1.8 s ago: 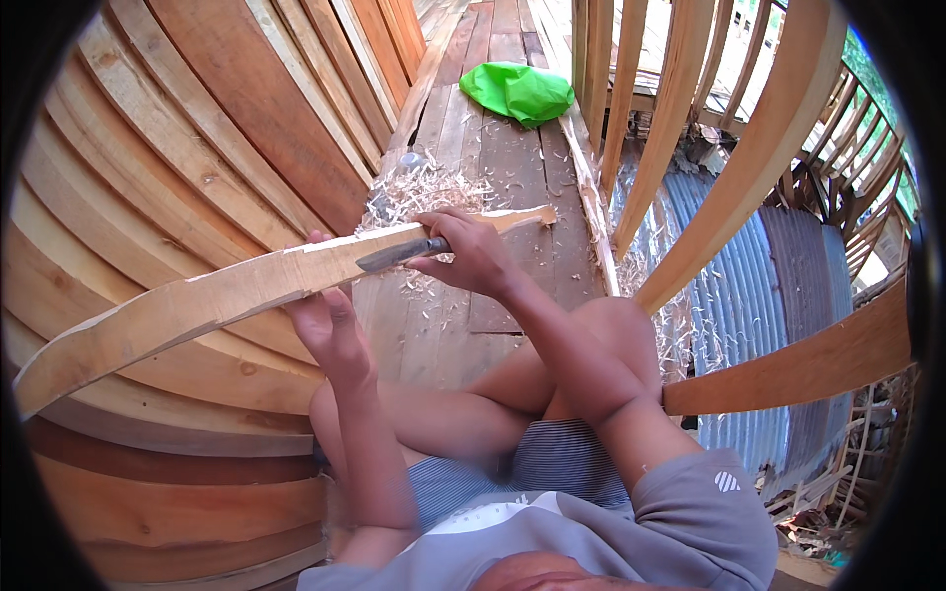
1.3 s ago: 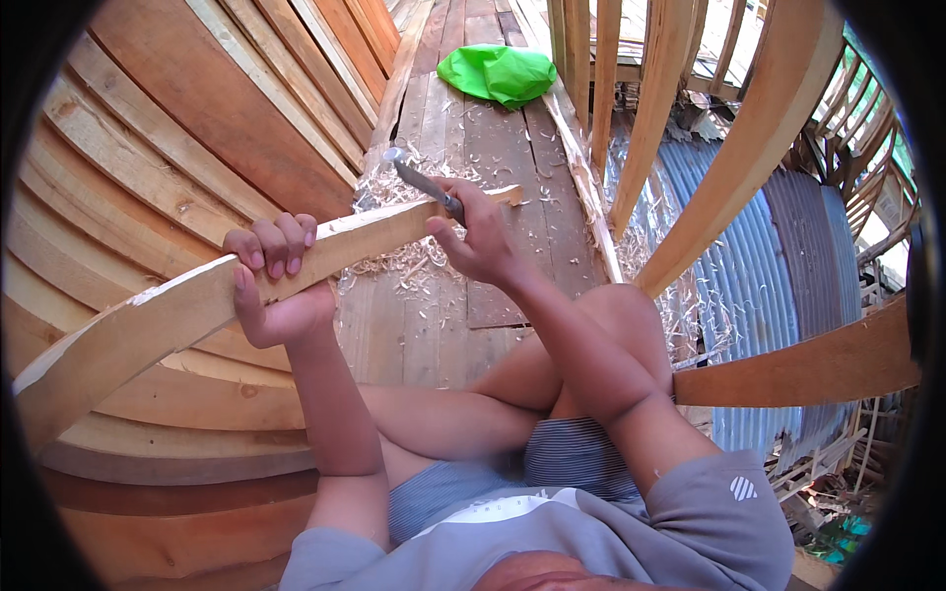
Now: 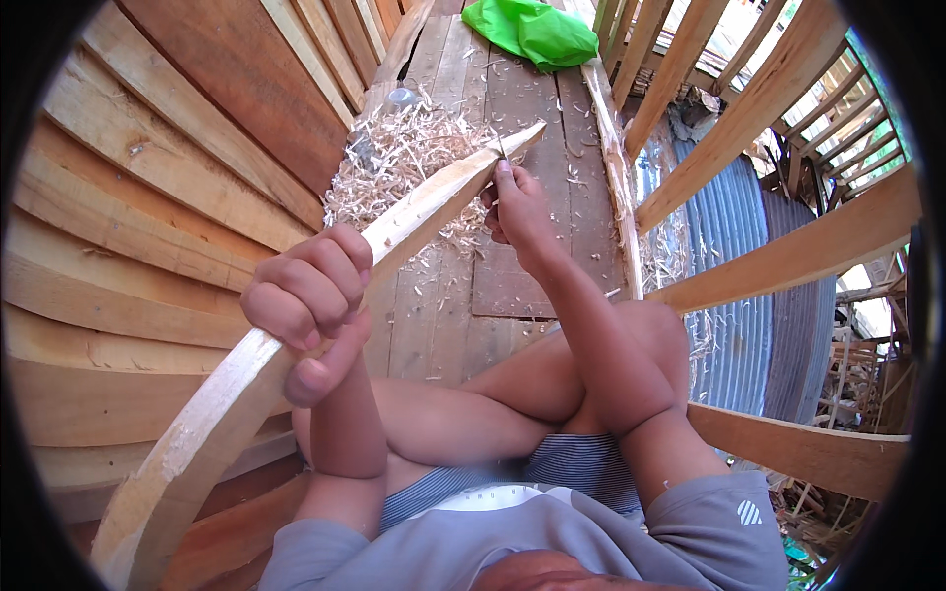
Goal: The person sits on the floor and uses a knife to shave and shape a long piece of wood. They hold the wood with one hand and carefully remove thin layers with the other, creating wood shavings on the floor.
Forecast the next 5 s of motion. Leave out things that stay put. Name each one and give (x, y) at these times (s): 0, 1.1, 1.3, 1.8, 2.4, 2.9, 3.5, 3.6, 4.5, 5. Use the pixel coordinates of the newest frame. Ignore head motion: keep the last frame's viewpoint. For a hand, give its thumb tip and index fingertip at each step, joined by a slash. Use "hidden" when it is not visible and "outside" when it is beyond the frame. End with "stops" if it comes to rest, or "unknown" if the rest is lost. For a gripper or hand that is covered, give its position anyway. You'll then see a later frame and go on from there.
long carved piece of wood: (377, 248) (344, 270) (356, 256) (319, 251) (342, 258) (351, 240) (357, 243) (358, 246) (394, 245) (321, 233)
knife with dark handle: (501, 152) (549, 171) (536, 173) (476, 138) (506, 154) (452, 166) (412, 177) (411, 181) (498, 139) (429, 178)
left hand: (347, 341)/(307, 333) (262, 323)/(227, 264) (253, 350)/(271, 327) (223, 326)/(226, 299) (261, 372)/(267, 333) (336, 302)/(316, 289) (338, 312)/(317, 294) (333, 322)/(313, 302) (350, 351)/(327, 328) (196, 323)/(233, 273)
right hand: (500, 162)/(490, 182) (548, 139)/(535, 156) (530, 148)/(522, 166) (493, 172)/(487, 188) (523, 165)/(519, 204) (508, 172)/(505, 197) (465, 176)/(476, 212) (478, 174)/(489, 212) (515, 160)/(516, 187) (482, 172)/(495, 216)

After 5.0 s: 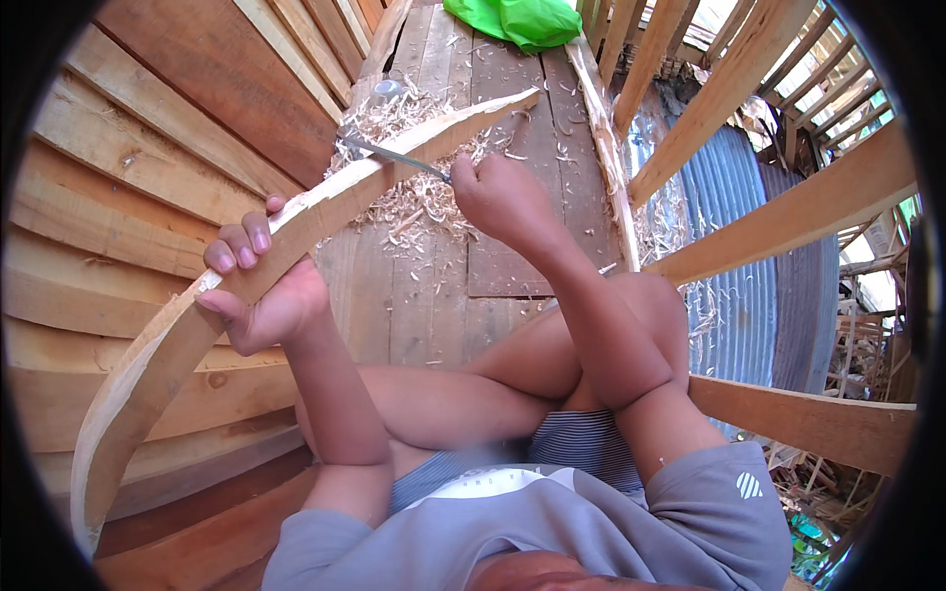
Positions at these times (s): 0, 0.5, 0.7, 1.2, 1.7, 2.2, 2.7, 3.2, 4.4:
long carved piece of wood: (307, 222) (338, 232) (339, 233) (369, 226) (340, 242) (311, 257) (329, 241) (340, 234) (351, 228)
knife with dark handle: (414, 164) (442, 140) (460, 114) (526, 125) (523, 124) (544, 112) (476, 131) (437, 151) (486, 128)
left hand: (194, 316)/(227, 266) (230, 366)/(265, 303) (226, 370)/(262, 307) (331, 301)/(342, 223) (343, 284)/(335, 255) (371, 262)/(344, 202) (315, 265)/(315, 254) (315, 275)/(308, 273) (323, 270)/(313, 266)
right hand: (464, 153)/(483, 197) (487, 142)/(495, 179) (483, 130)/(501, 172) (504, 124)/(513, 157) (522, 116)/(512, 154) (533, 102)/(532, 139) (511, 142)/(507, 182) (488, 155)/(491, 183) (520, 143)/(522, 166)

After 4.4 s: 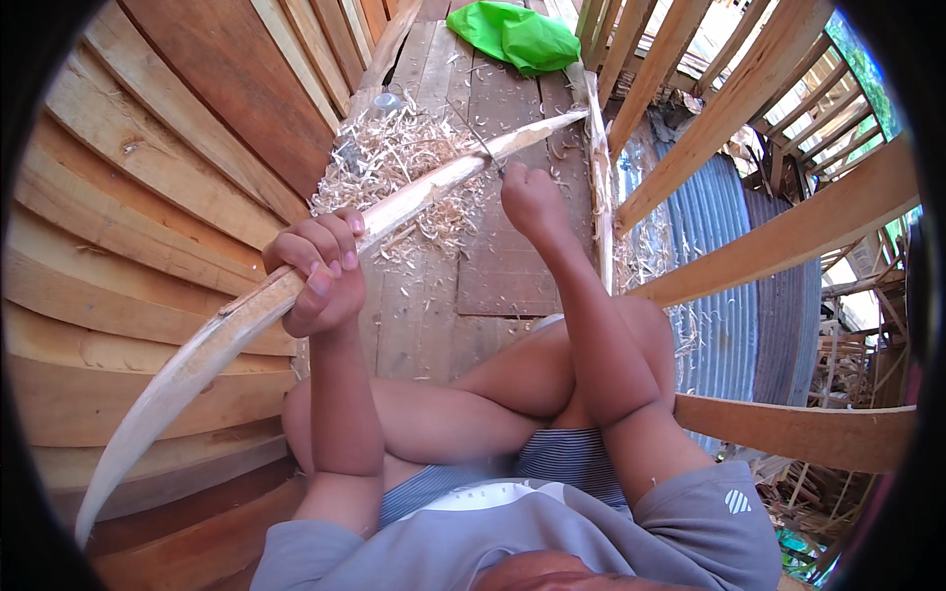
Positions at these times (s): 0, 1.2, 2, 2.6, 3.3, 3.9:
long carved piece of wood: (355, 239) (324, 244) (361, 238) (362, 231) (361, 232) (370, 227)
knife with dark handle: (485, 149) (479, 138) (464, 168) (446, 169) (462, 161) (497, 152)
left hand: (325, 279)/(313, 275) (308, 252)/(303, 251) (346, 300)/(331, 292) (343, 297)/(329, 290) (349, 307)/(335, 296) (356, 302)/(340, 293)
right hand: (518, 166)/(517, 188) (513, 154)/(511, 179) (510, 154)/(523, 181) (500, 160)/(512, 187) (521, 155)/(531, 176) (518, 163)/(535, 182)

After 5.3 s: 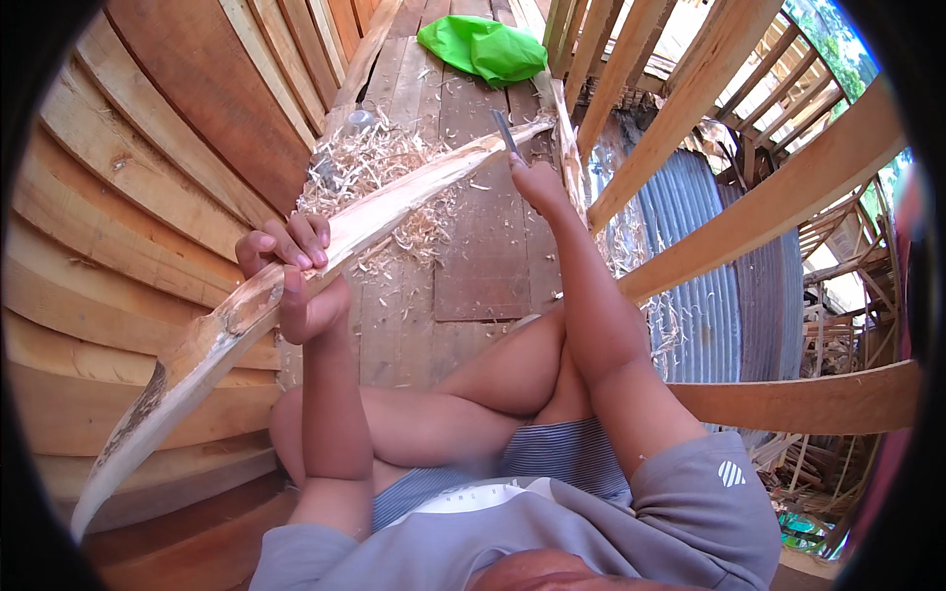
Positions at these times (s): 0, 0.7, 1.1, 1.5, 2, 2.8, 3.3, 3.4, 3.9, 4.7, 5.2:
knife with dark handle: (508, 139) (508, 143) (497, 143) (519, 142) (495, 142) (498, 153) (481, 136) (486, 156) (482, 113) (481, 141) (476, 140)
left hand: (301, 276)/(261, 241) (301, 283)/(273, 275) (295, 285)/(269, 273) (300, 282)/(273, 269) (297, 286)/(271, 277) (297, 284)/(272, 276) (301, 281)/(277, 274) (300, 282)/(277, 275) (300, 276)/(278, 268) stops
right hand: (513, 157)/(525, 186) (516, 153)/(526, 181) (510, 159)/(515, 179) (516, 151)/(521, 177) (498, 148)/(518, 180) (495, 141)/(520, 180) (491, 147)/(515, 181) (489, 147)/(513, 179) (492, 131)/(510, 169) (482, 160)/(495, 201) (476, 162)/(485, 205)

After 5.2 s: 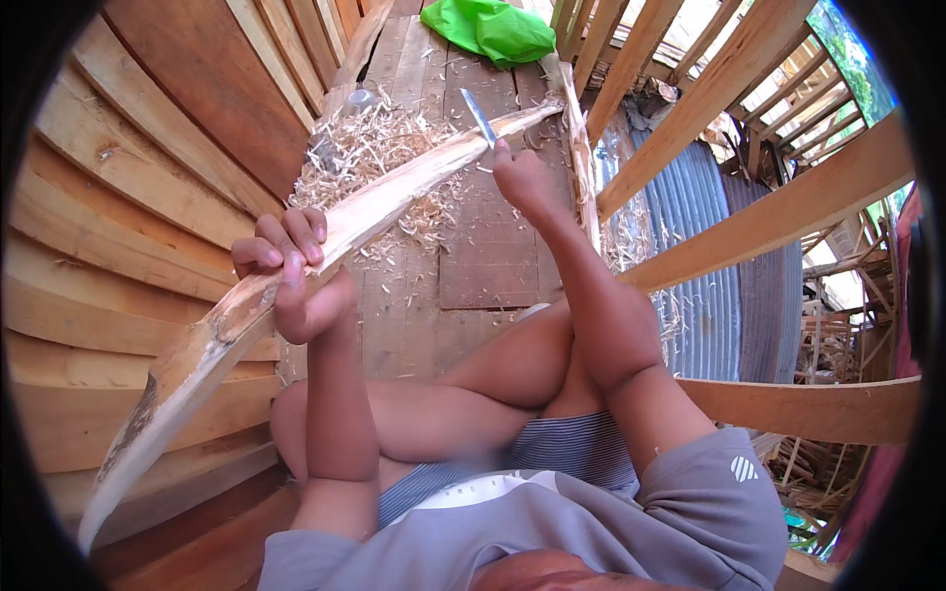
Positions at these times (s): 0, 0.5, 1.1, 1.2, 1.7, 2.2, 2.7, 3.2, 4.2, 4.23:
knife with dark handle: (483, 124) (431, 145) (451, 138) (478, 130) (493, 126) (475, 125) (459, 133) (440, 142) stops
right hand: (482, 147)/(491, 192) (464, 157)/(479, 201) (471, 158)/(487, 204) (475, 155)/(488, 201) (486, 147)/(493, 190) (478, 149)/(483, 191) (476, 159)/(481, 195) (455, 167)/(469, 208) stops

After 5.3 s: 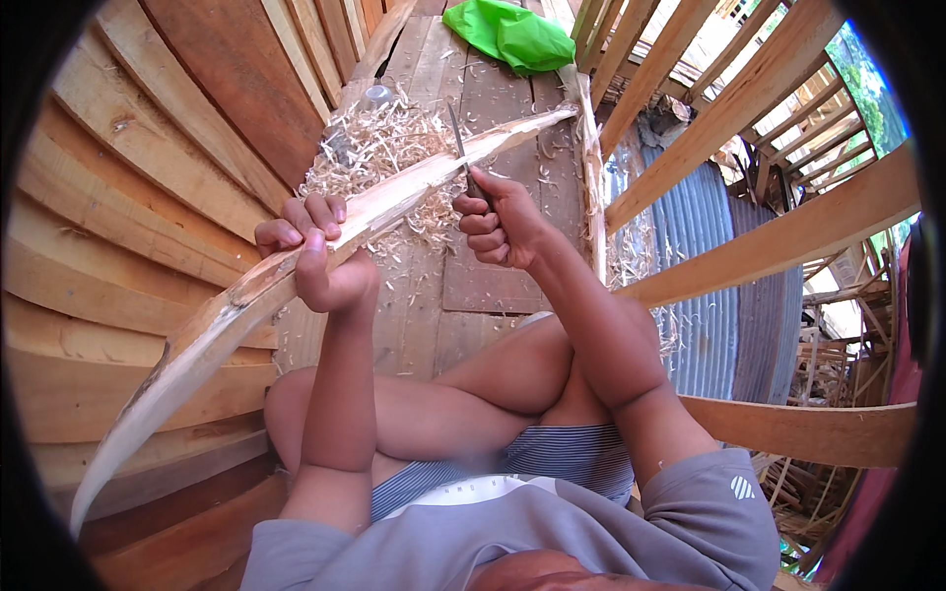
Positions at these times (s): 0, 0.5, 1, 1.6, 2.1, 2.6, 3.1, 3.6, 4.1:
knife with dark handle: (460, 145) (457, 152) (443, 145) (440, 148) (428, 146) (417, 148) (483, 132) (450, 140) (473, 142)
left hand: (317, 242)/(290, 237) (323, 243)/(294, 237) (321, 244)/(300, 239) (322, 237)/(302, 236) (323, 238)/(302, 237) (336, 224)/(314, 222) (340, 225)/(318, 224) (340, 239)/(316, 234) (336, 244)/(313, 239)
right hand: (474, 169)/(489, 209) (468, 175)/(483, 217) (461, 176)/(477, 219) (458, 172)/(478, 213) (451, 172)/(474, 215) (442, 167)/(453, 219) (499, 151)/(514, 193) (481, 145)/(498, 181) (502, 164)/(501, 180)

